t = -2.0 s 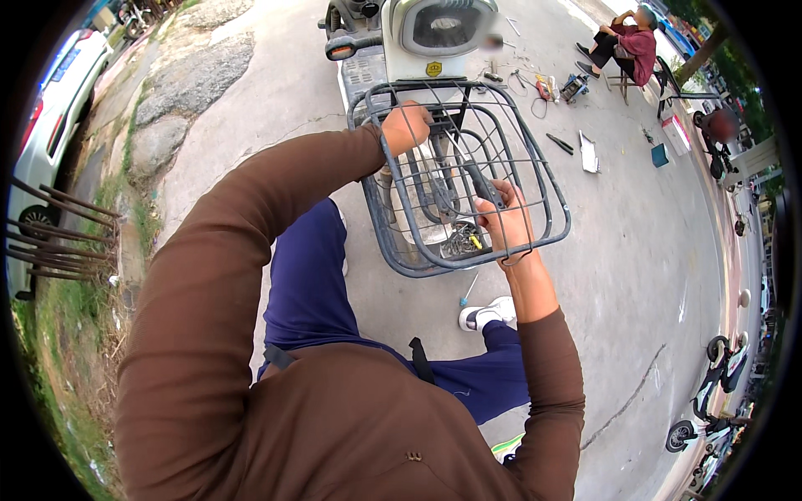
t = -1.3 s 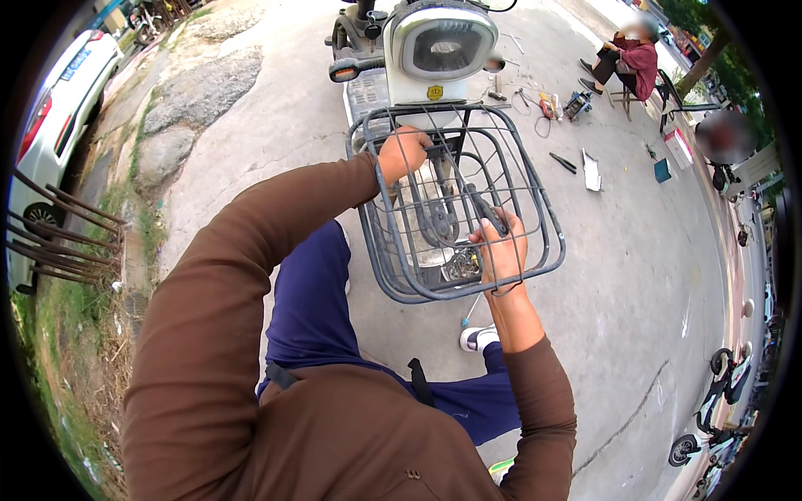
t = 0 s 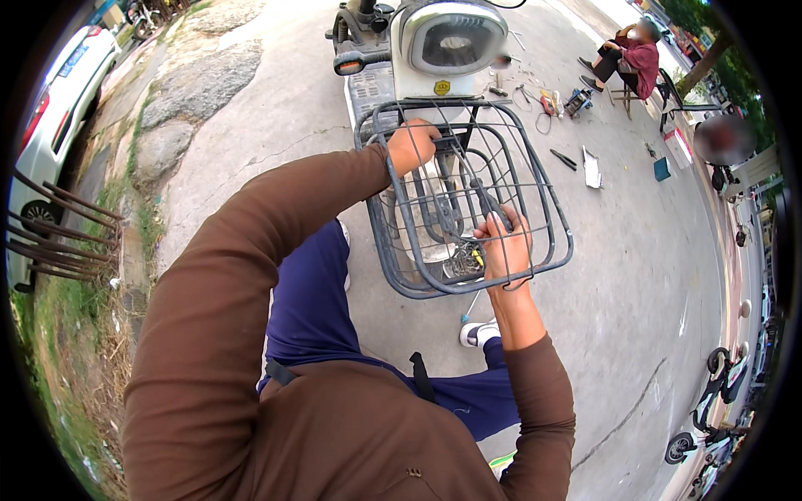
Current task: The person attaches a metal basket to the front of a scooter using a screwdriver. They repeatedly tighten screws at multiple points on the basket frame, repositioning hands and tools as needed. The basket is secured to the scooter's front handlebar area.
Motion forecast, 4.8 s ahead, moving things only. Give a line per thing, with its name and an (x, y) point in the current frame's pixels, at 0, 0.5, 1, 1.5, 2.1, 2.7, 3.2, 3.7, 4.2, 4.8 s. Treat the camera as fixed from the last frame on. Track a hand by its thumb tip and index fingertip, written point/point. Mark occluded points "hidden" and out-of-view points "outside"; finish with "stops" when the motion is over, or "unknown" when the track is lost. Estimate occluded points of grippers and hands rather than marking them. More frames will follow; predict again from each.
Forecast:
black-handled screwdriver: (486, 199) (482, 193) (483, 197) (483, 189) (517, 222) (517, 410) (508, 388) (485, 349) (492, 309) (470, 295)
small black mounting plate: (444, 144) (444, 137) (446, 142) (442, 143) (463, 164) (493, 275) (477, 368) (439, 317) (419, 296) (413, 317)
round metal bowl of screws: (467, 261) (467, 261) (467, 261) (467, 261) (467, 261) (467, 261) (467, 261) (467, 261) (467, 261) (451, 267)
left hand: (429, 143)/(436, 137) (427, 142)/(431, 137) (429, 140)/(432, 135) (435, 143)/(436, 140) (461, 166)/(467, 159) (502, 263)/(517, 276) (465, 367)/(471, 369) (441, 325)/(447, 318) (428, 292)/(427, 296) (422, 315)/(418, 318)
right hand: (493, 214)/(497, 207) (514, 206)/(490, 210) (497, 207)/(495, 207) (487, 221)/(482, 199) (516, 248)/(521, 237) (507, 435)/(511, 409) (484, 385)/(484, 361) (468, 340)/(465, 334) (482, 300)/(479, 297) (452, 289)/(452, 295)

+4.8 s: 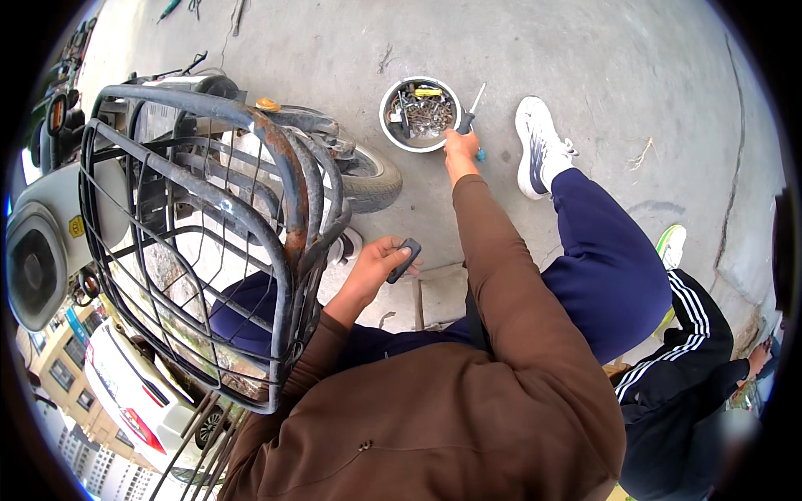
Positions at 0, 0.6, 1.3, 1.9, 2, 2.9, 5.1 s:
black-handled screwdriver: (469, 118) (518, 152) (489, 196) (466, 191) stops
round metal bowl of screws: (421, 114) (472, 143) stops
right hand: (446, 132)/(453, 136) (506, 151)/(505, 150) (499, 183)/(504, 188) (482, 161)/(481, 162) (481, 159)/(479, 159) (479, 160)/(471, 155) (471, 163)/(471, 160)

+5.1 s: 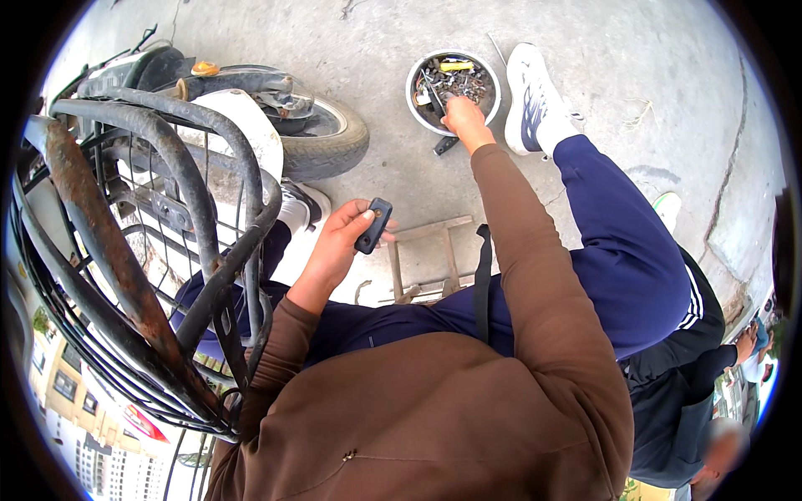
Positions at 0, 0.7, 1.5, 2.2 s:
right hand: (451, 113)/(451, 110) (447, 98)/(446, 96) (446, 108)/(445, 109) (439, 110)/(447, 105)

